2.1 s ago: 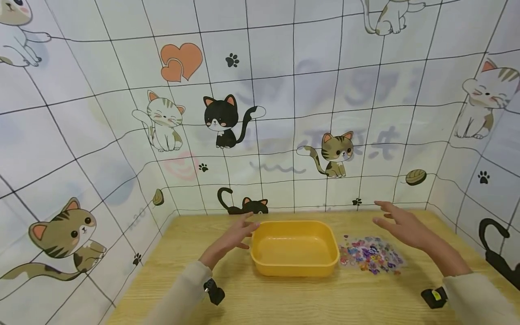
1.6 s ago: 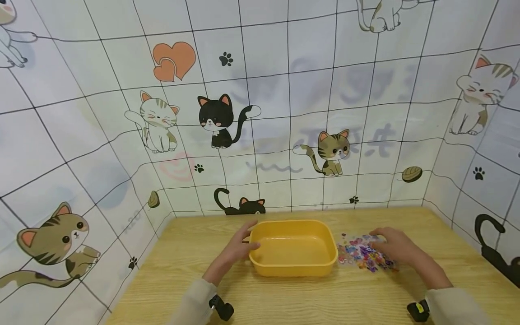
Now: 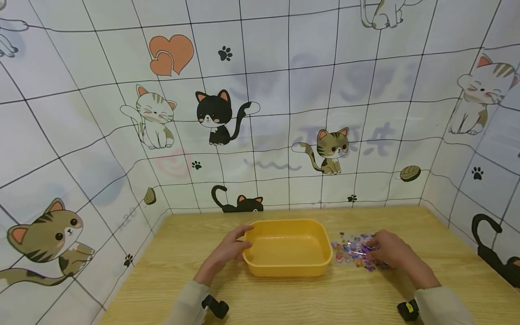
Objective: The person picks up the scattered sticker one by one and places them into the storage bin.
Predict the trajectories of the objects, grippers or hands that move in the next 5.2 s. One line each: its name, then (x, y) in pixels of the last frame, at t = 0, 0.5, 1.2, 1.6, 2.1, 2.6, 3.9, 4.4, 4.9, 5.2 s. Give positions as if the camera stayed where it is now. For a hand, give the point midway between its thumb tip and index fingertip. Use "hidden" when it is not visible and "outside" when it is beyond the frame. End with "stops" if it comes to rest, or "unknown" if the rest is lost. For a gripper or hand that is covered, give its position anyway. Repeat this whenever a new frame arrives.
clear sticker sheet with purple pony: (364, 248) (364, 249) (365, 246) (362, 237) (360, 223) (345, 217) (293, 227) (290, 240) (286, 248) (285, 250)
right hand: (371, 252) (371, 252) (378, 241) (380, 233) (375, 223) (363, 215) (305, 216) (298, 228) (299, 237) (300, 243)

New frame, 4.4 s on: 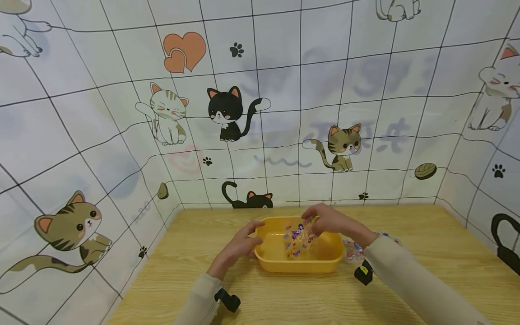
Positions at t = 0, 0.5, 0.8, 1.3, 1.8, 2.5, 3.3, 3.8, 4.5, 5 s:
clear sticker sheet with purple pony: (300, 237) (296, 245) (294, 246) (297, 250) stops
right hand: (308, 225) (308, 234) (309, 240) (315, 247) (316, 248) (321, 237) (368, 228) (380, 239) (384, 243) (384, 245)

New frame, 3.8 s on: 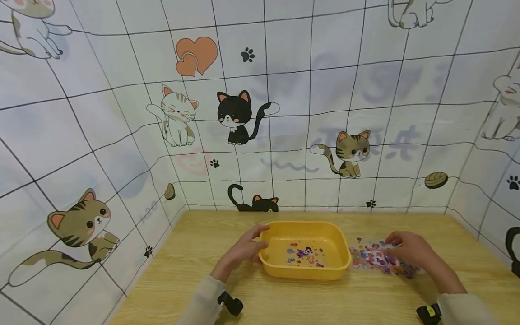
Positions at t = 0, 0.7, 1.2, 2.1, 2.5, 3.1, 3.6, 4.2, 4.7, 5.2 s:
clear sticker sheet with small colorful stickers: (383, 255) (383, 255) (383, 255) (383, 253) (384, 253) (382, 250) (381, 245) (383, 239) (382, 232) (377, 225)
right hand: (388, 247) (392, 252) (392, 254) (394, 255) (399, 252) (394, 251) (395, 244) (398, 234) (396, 227) (390, 222)

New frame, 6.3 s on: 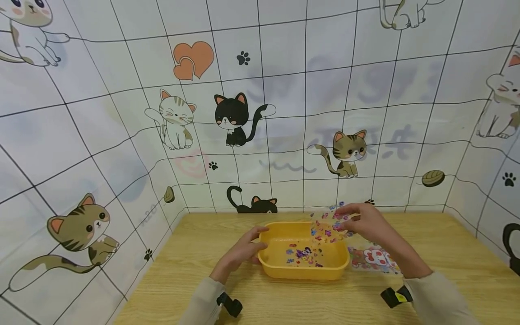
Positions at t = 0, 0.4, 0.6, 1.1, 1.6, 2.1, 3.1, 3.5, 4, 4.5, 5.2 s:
clear sticker sheet with small colorful stickers: (331, 225) (316, 232) (308, 237) (305, 246) (303, 250) (303, 251) stops
right hand: (341, 220) (324, 227) (315, 229) (304, 230) (310, 234) (316, 240) (318, 251) (318, 250) (317, 250) (317, 242) (346, 231)

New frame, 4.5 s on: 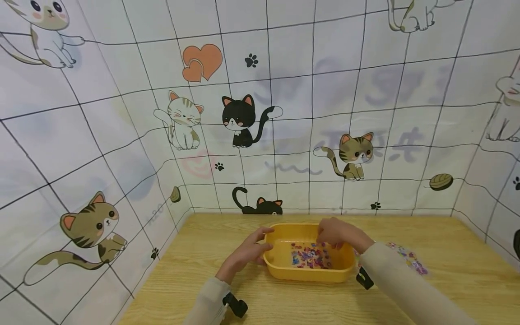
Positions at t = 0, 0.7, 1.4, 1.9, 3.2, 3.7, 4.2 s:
right hand: (323, 244) (352, 233) (379, 235) (386, 239) (408, 266) stops

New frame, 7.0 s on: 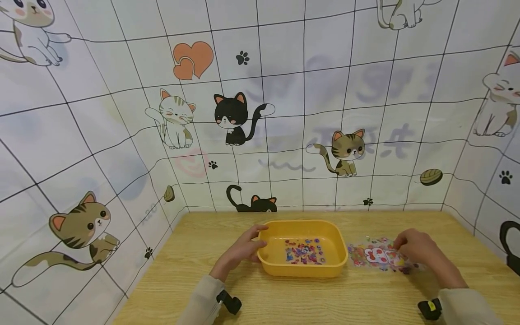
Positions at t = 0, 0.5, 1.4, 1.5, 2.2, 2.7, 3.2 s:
clear sticker sheet with large white and red character: (377, 255) (378, 250) (384, 231) (384, 229) (378, 221) (360, 223) (328, 228)
right hand: (402, 249) (404, 240) (416, 222) (416, 221) (408, 215) (388, 216) (353, 219)

